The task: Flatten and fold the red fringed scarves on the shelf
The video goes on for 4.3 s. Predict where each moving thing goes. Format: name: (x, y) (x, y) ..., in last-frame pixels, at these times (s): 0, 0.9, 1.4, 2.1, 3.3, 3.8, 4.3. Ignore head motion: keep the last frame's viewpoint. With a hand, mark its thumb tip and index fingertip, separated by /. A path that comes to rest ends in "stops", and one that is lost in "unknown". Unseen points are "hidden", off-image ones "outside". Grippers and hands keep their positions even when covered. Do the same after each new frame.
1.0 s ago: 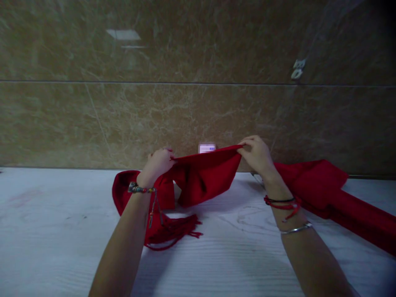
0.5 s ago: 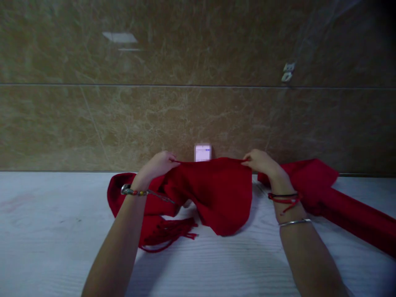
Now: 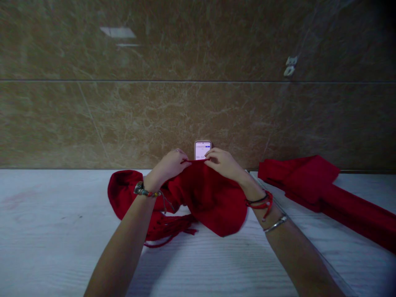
red fringed scarf: (204, 194) (210, 187) (218, 197) (213, 187) (214, 193) (220, 195) (225, 197)
left hand: (189, 163)/(189, 167) (173, 157)/(177, 158) (219, 170)/(210, 164) (190, 151)/(193, 153) (195, 166)/(194, 165) (173, 152)/(175, 154) (220, 169)/(212, 167)
right hand: (205, 162)/(202, 164) (216, 157)/(216, 159) (219, 154)/(220, 158) (225, 154)/(226, 152) (216, 152)/(214, 154) (242, 139)/(245, 144) (225, 137)/(227, 145)

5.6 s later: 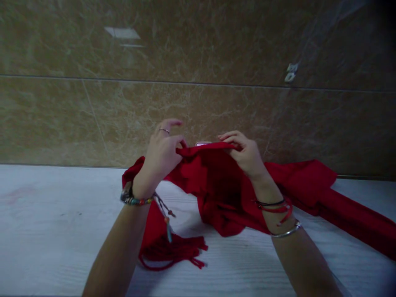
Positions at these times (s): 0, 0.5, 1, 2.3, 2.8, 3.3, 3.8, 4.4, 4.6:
red fringed scarf: (213, 183) (211, 183) (206, 189) (205, 191) (205, 198) (208, 200) (208, 200) (211, 197) (212, 199)
left hand: (183, 148)/(184, 147) (171, 157)/(172, 154) unknown
right hand: (218, 150)/(213, 151) (222, 155)/(221, 156) (228, 154)/(228, 156) (219, 161)/(220, 161) (207, 164)/(207, 166) (204, 168)/(203, 166) (208, 168)/(207, 164) (215, 156)/(214, 159) (214, 154)/(214, 157)

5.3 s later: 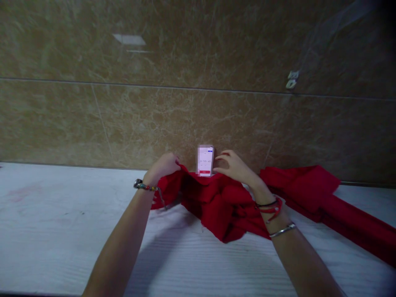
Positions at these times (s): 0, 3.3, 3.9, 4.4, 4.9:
red fringed scarf: (213, 205) (219, 203) (217, 205) (216, 193) (218, 194)
left hand: (177, 168)/(179, 171) (211, 174)/(210, 171) (204, 170)/(207, 170) (192, 160)/(190, 157) (192, 161)/(195, 161)
right hand: (215, 169)/(215, 162) (230, 144)/(231, 149) (208, 174)/(204, 163) (226, 149)/(227, 151) (245, 148)/(246, 150)

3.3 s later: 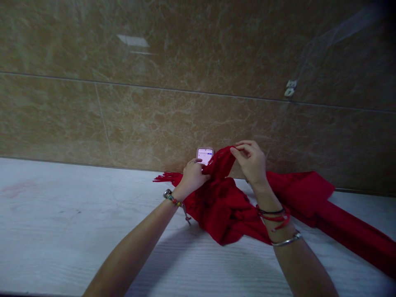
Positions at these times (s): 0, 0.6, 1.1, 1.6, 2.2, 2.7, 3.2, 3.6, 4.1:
red fringed scarf: (218, 205) (216, 207) (215, 195) (217, 196) (220, 202) (216, 190) (217, 212) (214, 202) (212, 207)
left hand: (211, 176)/(209, 173) (204, 172)/(207, 172) (192, 161)/(191, 159) (192, 163)/(195, 163) (210, 173)/(209, 173) (180, 143)/(181, 146) (222, 179)/(216, 171) (186, 165)/(190, 166) (197, 168)/(197, 174)
right hand: (231, 147)/(231, 152) (208, 176)/(205, 165) (227, 152)/(227, 154) (245, 151)/(245, 154) (231, 158)/(225, 158) (244, 149)/(243, 151) (229, 159)/(226, 159) (236, 158)/(234, 161) (212, 173)/(210, 174)

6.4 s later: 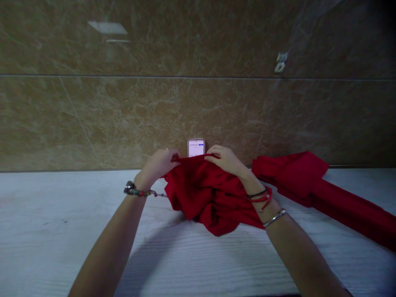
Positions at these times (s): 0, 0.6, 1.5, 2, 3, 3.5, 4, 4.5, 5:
red fringed scarf: (209, 194) (215, 187) (213, 187) (213, 172) (215, 187) (194, 174) (195, 195) (195, 189) (193, 196)
left hand: (180, 162)/(181, 162) (176, 159)/(179, 155) (169, 157)/(171, 157) (160, 126)/(160, 140) (172, 160)/(174, 160) (130, 141)/(131, 137) (199, 178)/(195, 159) (191, 156)/(192, 158) (191, 164)/(194, 164)
right hand: (203, 158)/(203, 160) (229, 150)/(230, 153) (221, 149)/(219, 152) (253, 124)/(250, 129) (215, 145)/(215, 150) (244, 125)/(239, 129) (215, 152)/(217, 156) (227, 141)/(230, 147) (204, 166)/(203, 166)

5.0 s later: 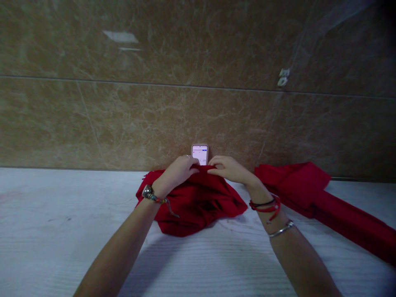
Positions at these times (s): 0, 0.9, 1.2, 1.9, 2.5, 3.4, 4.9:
red fringed scarf: (197, 200) (195, 197) (198, 190) (196, 199) (199, 188) (194, 195) (207, 200)
left hand: (196, 169)/(198, 169) (177, 159)/(182, 162) (182, 159)/(178, 165) (179, 158)/(177, 161) (168, 161)/(166, 165) (147, 151)/(150, 149) (136, 156)/(130, 154)
right hand: (208, 171)/(208, 171) (212, 159)/(211, 163) (232, 147)/(233, 152) (213, 167)/(211, 156) (219, 154)/(220, 159) (240, 149)/(241, 151) (222, 154)/(221, 158)

